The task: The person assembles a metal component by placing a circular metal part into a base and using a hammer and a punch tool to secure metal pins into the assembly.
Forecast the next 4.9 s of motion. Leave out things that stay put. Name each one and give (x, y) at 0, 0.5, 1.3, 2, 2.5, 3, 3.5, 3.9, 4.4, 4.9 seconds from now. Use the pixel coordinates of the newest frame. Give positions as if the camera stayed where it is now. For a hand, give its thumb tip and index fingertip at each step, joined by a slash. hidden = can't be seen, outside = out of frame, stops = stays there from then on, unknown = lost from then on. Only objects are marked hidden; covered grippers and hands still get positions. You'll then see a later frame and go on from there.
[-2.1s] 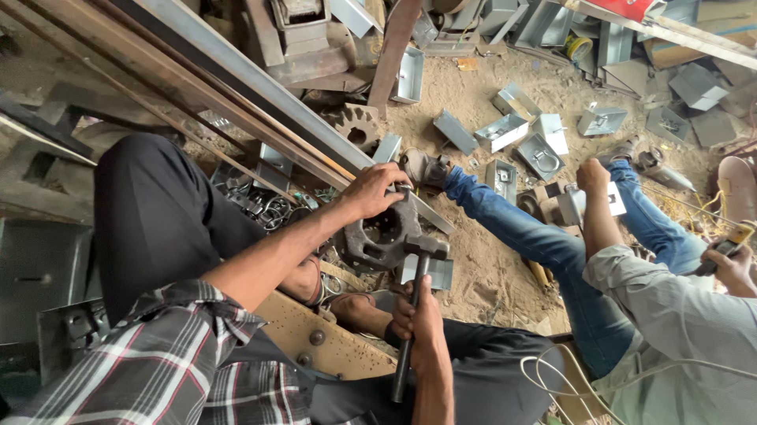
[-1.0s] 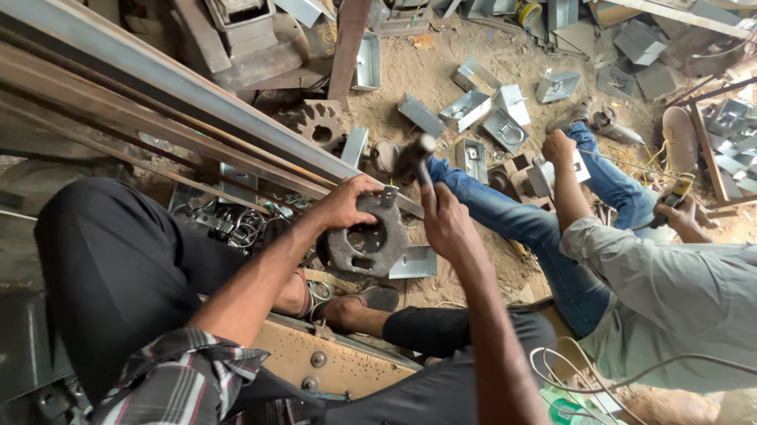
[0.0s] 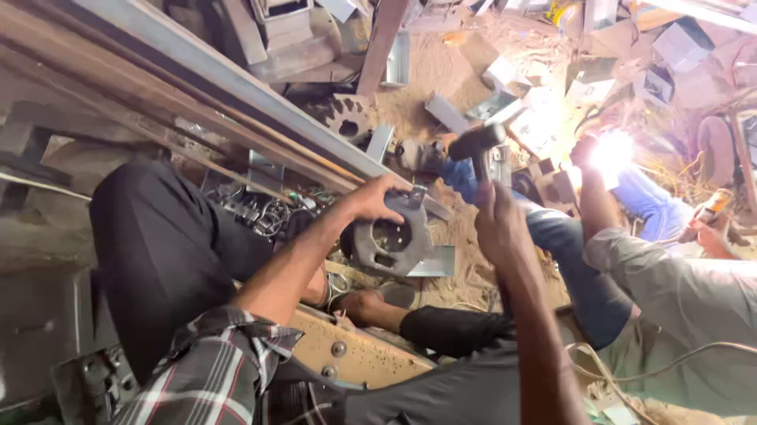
ball-peen hammer: (484, 183) (452, 255) (453, 259) (434, 259) (431, 254) (432, 251) (420, 259) (414, 266) (439, 251) (422, 269)
small bent metal bracket: (414, 196) (387, 249) (386, 256) (387, 254) stops
left hand: (400, 223)/(407, 192) (390, 259)/(392, 244) (388, 277)/(387, 248) (385, 278)/(388, 247) (390, 278)/(388, 245) (391, 278)/(385, 247) (389, 272)/(387, 245) stops
right hand: (485, 182)/(484, 182) (409, 269)/(441, 250) (446, 265)/(460, 255) (430, 282)/(441, 279) (429, 276)/(438, 279) (429, 274)/(439, 275) (416, 278)/(427, 278) (410, 286)/(420, 286) (432, 272)/(439, 272) (412, 287)/(424, 276)

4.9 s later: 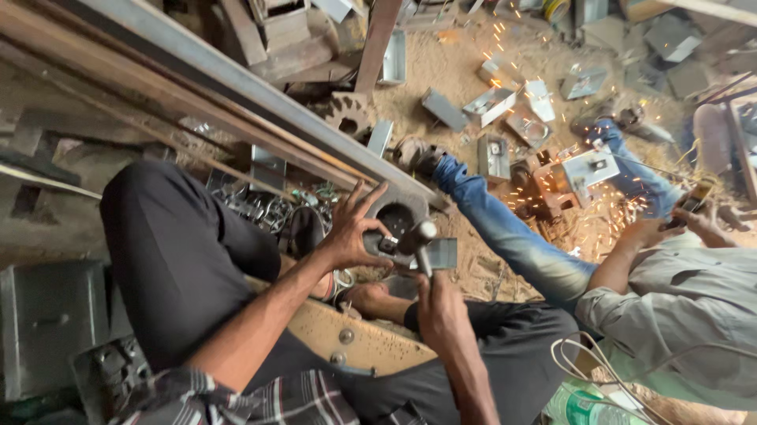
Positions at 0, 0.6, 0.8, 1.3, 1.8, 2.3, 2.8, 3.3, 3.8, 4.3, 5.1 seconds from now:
ball-peen hammer: (423, 266) (430, 252) (441, 247) (433, 252) (421, 287) (435, 243) (447, 181) (440, 193) (423, 239) (397, 255) (406, 248)
small bent metal bracket: (387, 246) (390, 244) (390, 244) (386, 241) (387, 198) (377, 199) (399, 206) (399, 208) (370, 187) (354, 231) (377, 235)
left hand: (392, 268)/(384, 240) (391, 265)/(388, 238) (392, 267)/(393, 215) (389, 246)/(390, 232) (393, 205)/(393, 197) (379, 225)/(388, 192) (392, 228)/(403, 200) (391, 227)/(399, 197) (395, 194)/(389, 181) (358, 241)/(361, 227) (374, 244)/(375, 232)
right hand: (414, 284)/(425, 273) (419, 274)/(429, 277) (430, 273)/(450, 258) (427, 276)/(425, 272) (423, 299)/(409, 300) (434, 268)/(436, 265) (443, 189)/(454, 196) (438, 203)/(444, 215) (406, 256)/(423, 238) (397, 258)/(430, 251) (403, 254)/(424, 238)

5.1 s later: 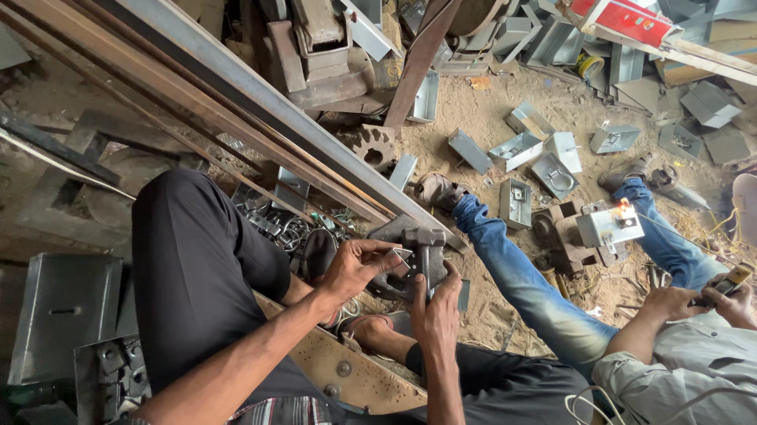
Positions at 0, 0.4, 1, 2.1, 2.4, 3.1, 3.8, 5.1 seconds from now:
small bent metal bracket: (400, 255) (404, 264) (405, 270) (401, 257) (407, 246) (409, 248) (410, 256) (409, 272)
left hand: (396, 264)/(397, 253) (398, 271)/(404, 261) (399, 275)/(404, 266) (400, 266)/(409, 252) (400, 257)/(406, 238) (403, 245)/(410, 232) (397, 259)/(405, 247) (410, 287)/(411, 267)
right hand: (422, 277)/(444, 263) (413, 286)/(431, 252) (401, 283)/(411, 265) (410, 273)/(407, 259) (415, 267)/(422, 255) (416, 265)/(418, 254) (414, 269)/(417, 256) (417, 282)/(418, 272)

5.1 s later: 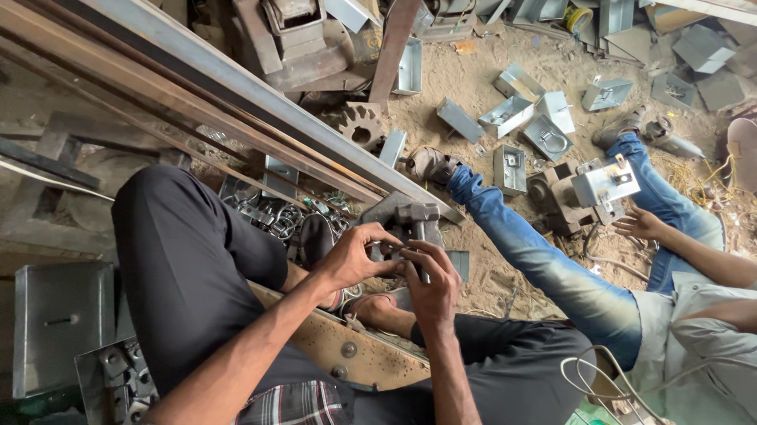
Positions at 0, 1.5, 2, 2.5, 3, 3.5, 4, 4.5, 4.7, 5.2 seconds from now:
ball-peen hammer: (420, 250) (407, 238) (422, 242) (418, 251) (429, 265) (429, 265) (429, 265) (429, 265) (414, 257) (421, 260)
small bent metal bracket: (397, 251) (335, 199) (373, 210) (374, 195) (448, 261) (477, 262) hidden hidden hidden hidden
small metal bracket with hole: hidden hidden hidden hidden hidden (389, 207) (392, 208) (360, 212) (374, 216) (375, 217)
left hand: (400, 267)/(399, 246) (337, 202)/(346, 195) (382, 213)/(379, 197) (371, 191)/(372, 191) (451, 266)/(453, 258) (392, 211)/(408, 206) (398, 216)/(398, 199) (377, 212)/(373, 208) (377, 215)/(373, 211) (385, 223)/(379, 208)
right hand: (406, 261)/(405, 251) (414, 272)/(420, 237) (424, 273)/(446, 238) (418, 275)/(448, 251) (452, 265)/(461, 246) (485, 261)/(482, 255) (494, 263)/(482, 257) (409, 267)/(428, 247) (398, 267)/(420, 240) (414, 277)/(430, 248)

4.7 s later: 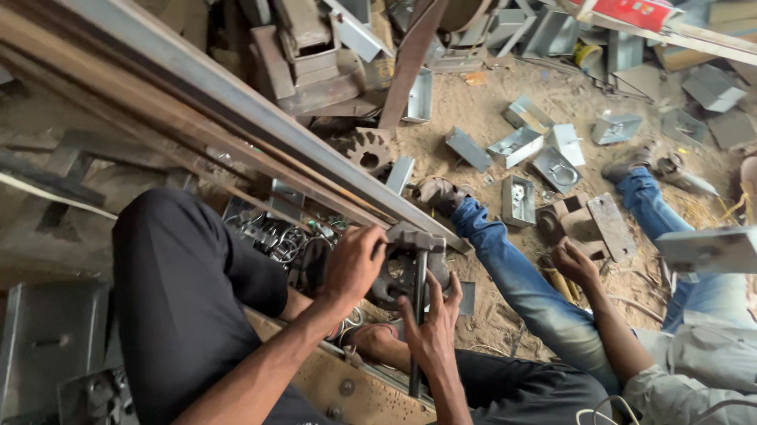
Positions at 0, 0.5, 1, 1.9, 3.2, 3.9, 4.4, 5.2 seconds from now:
ball-peen hammer: (420, 289) (427, 293) (443, 289) (434, 295) stops
left hand: (383, 244)/(380, 240) (391, 252)/(385, 237) (394, 253)/(387, 233) (391, 254)/(387, 224) (389, 269)/(380, 228) stops
right hand: (403, 299)/(426, 271) (419, 310)/(436, 281) (435, 304)/(455, 277) (422, 303)/(452, 269) (423, 301)/(444, 270) (424, 303)/(445, 273) stops

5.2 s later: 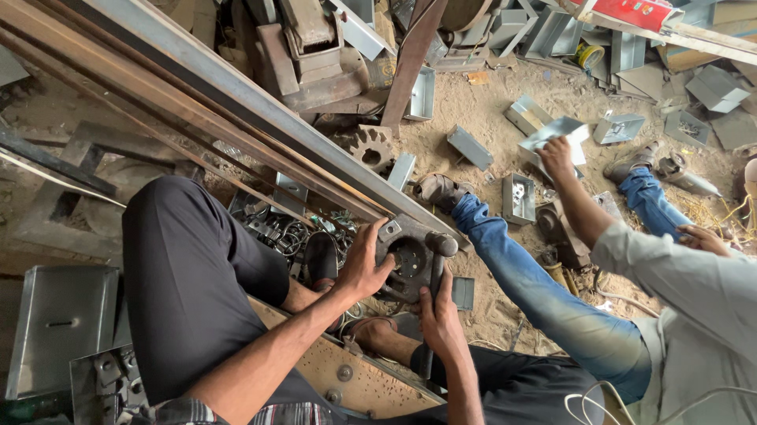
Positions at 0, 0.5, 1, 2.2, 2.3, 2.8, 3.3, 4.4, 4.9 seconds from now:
ball-peen hammer: (436, 283) (443, 271) (433, 243) (457, 290) (457, 290) (454, 281) (448, 280) (412, 284) (406, 288)
small metal bracket with hole: (390, 230) (389, 230) (389, 230) (389, 231) (389, 230) (384, 226) (386, 229) (365, 214) (375, 208)
left hand: (392, 257)/(383, 218) (385, 258)/(360, 207) (343, 225)/(338, 197) (396, 255)/(390, 227) (397, 255)/(391, 226) (389, 250)/(383, 220) (398, 239)/(393, 208) (364, 214)/(361, 217) (365, 209)/(361, 213)
right hand: (425, 289)/(446, 263) (437, 278)/(453, 244) (422, 262)/(431, 225) (431, 286)/(449, 279) (429, 287)/(447, 281) (426, 281)/(442, 277) (444, 285)/(464, 253) (408, 279)/(422, 280) (395, 292)/(417, 281)

